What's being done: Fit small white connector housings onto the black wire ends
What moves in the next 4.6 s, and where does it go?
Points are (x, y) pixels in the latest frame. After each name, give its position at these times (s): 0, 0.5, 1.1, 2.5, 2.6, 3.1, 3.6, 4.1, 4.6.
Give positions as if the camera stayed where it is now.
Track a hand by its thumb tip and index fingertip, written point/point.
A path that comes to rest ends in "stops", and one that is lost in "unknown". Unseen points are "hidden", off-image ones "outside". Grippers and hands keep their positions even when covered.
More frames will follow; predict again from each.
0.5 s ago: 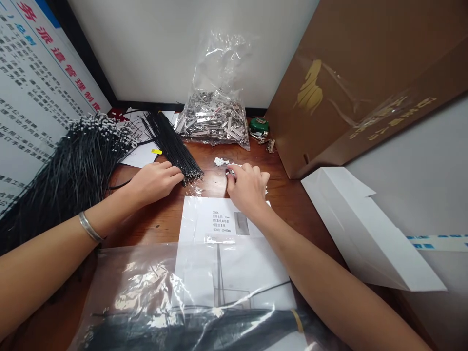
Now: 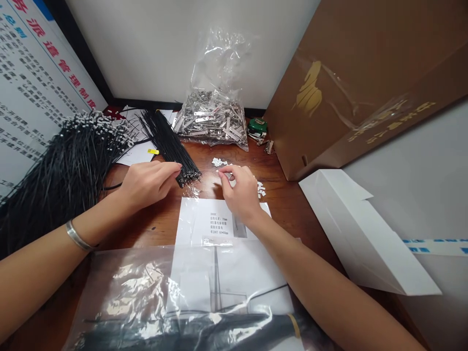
thin black wire: hidden hidden (198, 261) (155, 281) (155, 285) (164, 268) (173, 256) (154, 259) (147, 264)
small white connector housing: (219, 171) hidden hidden hidden hidden hidden (192, 192) stops
left hand: (177, 175)/(181, 174) (218, 194)/(239, 201) (176, 151)/(180, 145) unknown
right hand: (222, 173)/(218, 175) (175, 233)/(157, 232) (166, 265)/(143, 253) (154, 277)/(150, 265) (151, 287)/(145, 282) (168, 256)/(164, 261) (194, 192)/(193, 191) stops

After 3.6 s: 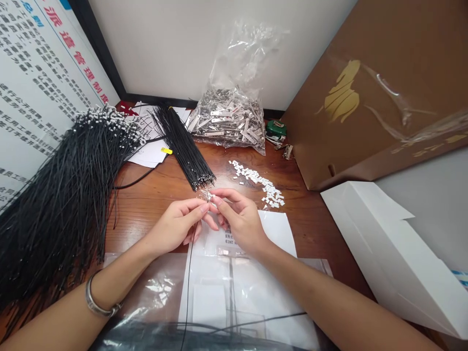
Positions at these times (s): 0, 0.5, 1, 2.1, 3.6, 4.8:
thin black wire: (189, 268) (169, 271) (162, 275) (163, 276) (159, 282) (159, 283)
left hand: (216, 206)/(216, 221) (213, 203)/(210, 211) (210, 201)/(208, 202) (208, 202)/(207, 205) (212, 205)/(212, 212) (213, 207)/(212, 215)
right hand: (213, 198)/(209, 196) (213, 201)/(209, 197) (213, 199)/(208, 194) (213, 202)/(216, 200) (211, 206)/(209, 204) (212, 209)/(208, 210)

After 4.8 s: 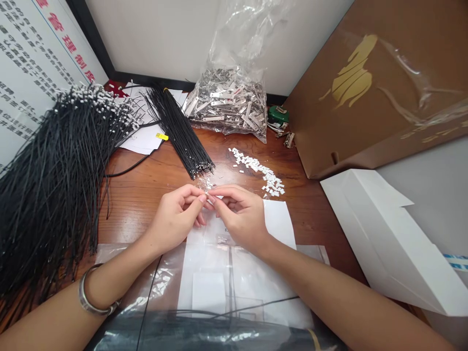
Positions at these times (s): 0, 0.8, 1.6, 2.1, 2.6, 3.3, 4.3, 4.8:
thin black wire: (155, 274) (155, 274) (161, 272) (171, 271) (160, 271) stops

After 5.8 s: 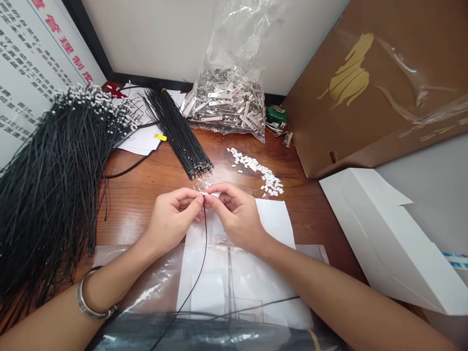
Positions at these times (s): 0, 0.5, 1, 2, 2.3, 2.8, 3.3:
thin black wire: (203, 265) (201, 266) (206, 265) (202, 264) (202, 265) (200, 264) (191, 253)
small white connector housing: (204, 194) (203, 194) (206, 195) (205, 197) (205, 197) (206, 196) (234, 164)
right hand: (206, 197)/(204, 195) (209, 196)/(204, 196) (212, 197)/(206, 198) (211, 199)/(206, 200) (211, 199)/(206, 200) (212, 198)/(207, 197) (243, 169)/(240, 164)

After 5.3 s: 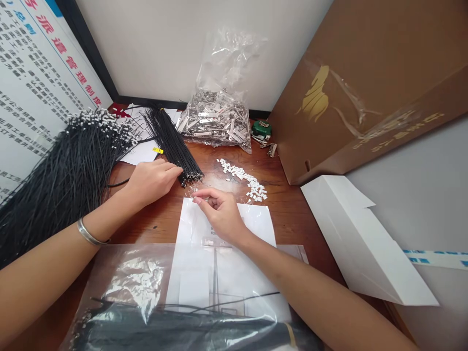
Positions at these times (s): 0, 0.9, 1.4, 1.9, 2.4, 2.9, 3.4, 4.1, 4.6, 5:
thin black wire: hidden (162, 224) (171, 259) (177, 260) (177, 260) (156, 263) (153, 264) (153, 270) (148, 271) (145, 272)
small white connector housing: hidden hidden hidden (202, 192) (198, 194) (201, 191) (197, 193) (198, 197) (196, 202) (195, 202)
left hand: (175, 174)/(178, 179) (160, 131)/(170, 143) (188, 181)/(190, 192) (196, 195)/(200, 206) (199, 200)/(202, 214) (198, 203)/(205, 206) (199, 201)/(199, 206) (199, 200)/(196, 208) stops
right hand: (196, 199)/(192, 200) (179, 266)/(135, 283) (181, 245)/(169, 247) (204, 189)/(202, 187) (196, 196)/(195, 192) (201, 192)/(201, 187) (198, 195)/(197, 191) (196, 199)/(193, 193) (195, 198)/(193, 193) (195, 198)/(195, 197)

